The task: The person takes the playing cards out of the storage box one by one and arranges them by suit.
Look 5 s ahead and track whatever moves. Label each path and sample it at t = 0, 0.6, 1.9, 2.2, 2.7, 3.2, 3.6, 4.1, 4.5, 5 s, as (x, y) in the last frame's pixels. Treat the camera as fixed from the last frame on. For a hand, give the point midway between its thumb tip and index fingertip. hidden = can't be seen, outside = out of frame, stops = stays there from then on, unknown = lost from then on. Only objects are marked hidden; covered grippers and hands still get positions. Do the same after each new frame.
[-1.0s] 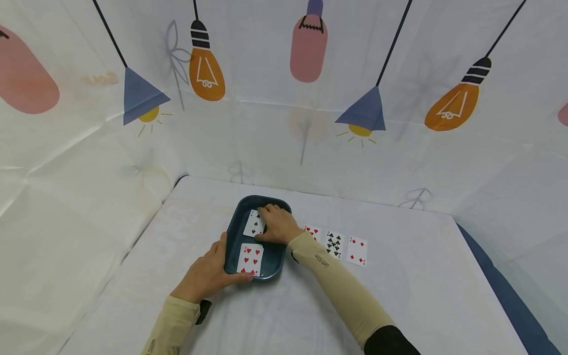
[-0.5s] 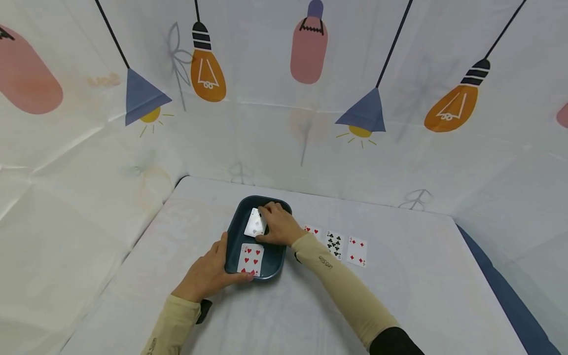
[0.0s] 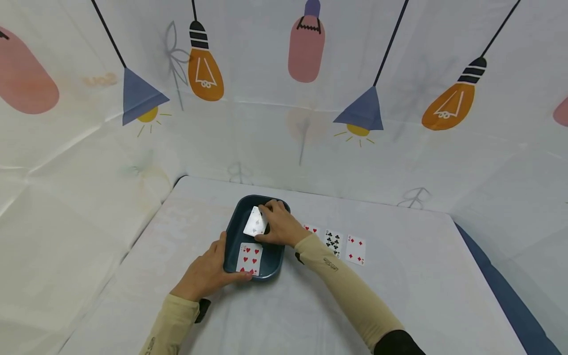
three of spades card: (256, 222) (262, 222) (298, 226) (312, 228) (335, 229) (357, 242) (367, 248) (378, 253) stops
right hand: (255, 224) (262, 223) (299, 229) (313, 230) (337, 232) (360, 246) (371, 252) (382, 259) stops

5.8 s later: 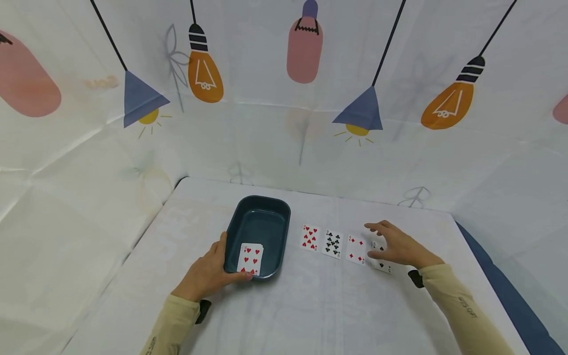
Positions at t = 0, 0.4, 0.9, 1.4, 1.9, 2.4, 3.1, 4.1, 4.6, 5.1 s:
right hand: (370, 243) (354, 240) (331, 242) (314, 241) (299, 241) (279, 243) (253, 248) (247, 261) stops

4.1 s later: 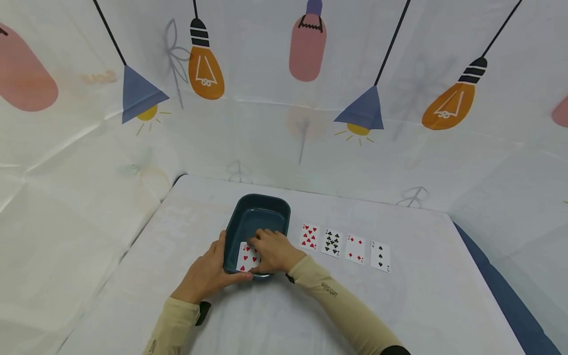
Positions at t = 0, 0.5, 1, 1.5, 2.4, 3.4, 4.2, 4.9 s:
six of hearts card: (248, 257) (249, 257) (249, 255) (248, 251) (259, 247) (292, 245) (305, 261) (304, 265)
right hand: (247, 260) (248, 259) (247, 256) (245, 253) (255, 249) (291, 248) (303, 266) (303, 269)

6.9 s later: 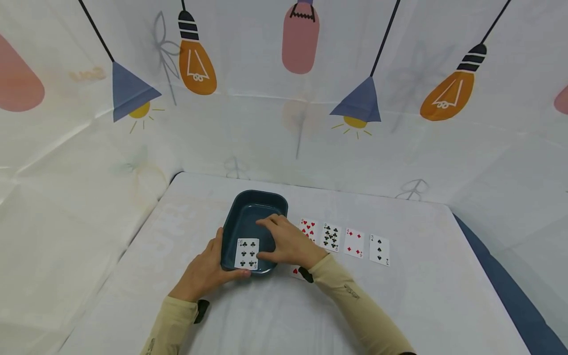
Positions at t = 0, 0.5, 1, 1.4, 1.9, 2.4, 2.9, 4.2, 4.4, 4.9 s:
six of clubs card: (247, 253) (247, 253) (247, 253) (247, 253) (247, 253) (247, 248) (253, 241) (311, 250) (317, 256) (326, 265)
right hand: (256, 242) (248, 251) (247, 255) (246, 255) (247, 254) (246, 250) (253, 243) (315, 253) (320, 259) (329, 269)

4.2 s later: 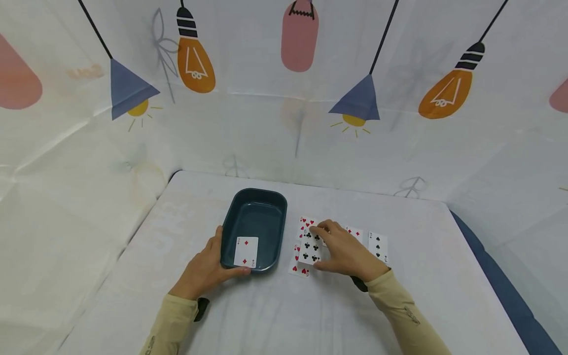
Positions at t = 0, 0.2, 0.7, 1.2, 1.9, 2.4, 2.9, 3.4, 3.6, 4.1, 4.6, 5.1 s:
six of clubs card: (311, 248) (316, 253) (324, 262) stops
right hand: (314, 251) (319, 257) (328, 266) (329, 268) (320, 257) (300, 244) (273, 238) (258, 240) (252, 243) (244, 250) stops

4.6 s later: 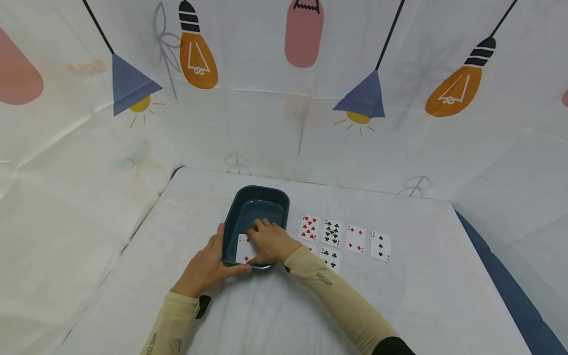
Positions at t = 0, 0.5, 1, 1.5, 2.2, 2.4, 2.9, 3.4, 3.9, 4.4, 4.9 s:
two of diamonds card: (248, 248) (248, 247) (245, 242) (248, 243) (257, 237) (262, 238) (278, 239) (291, 247) (309, 253) (333, 259) (352, 264)
right hand: (246, 251) (246, 249) (243, 245) (246, 245) (256, 240) (261, 240) (279, 242) (293, 251) (311, 258) (336, 263) (356, 269)

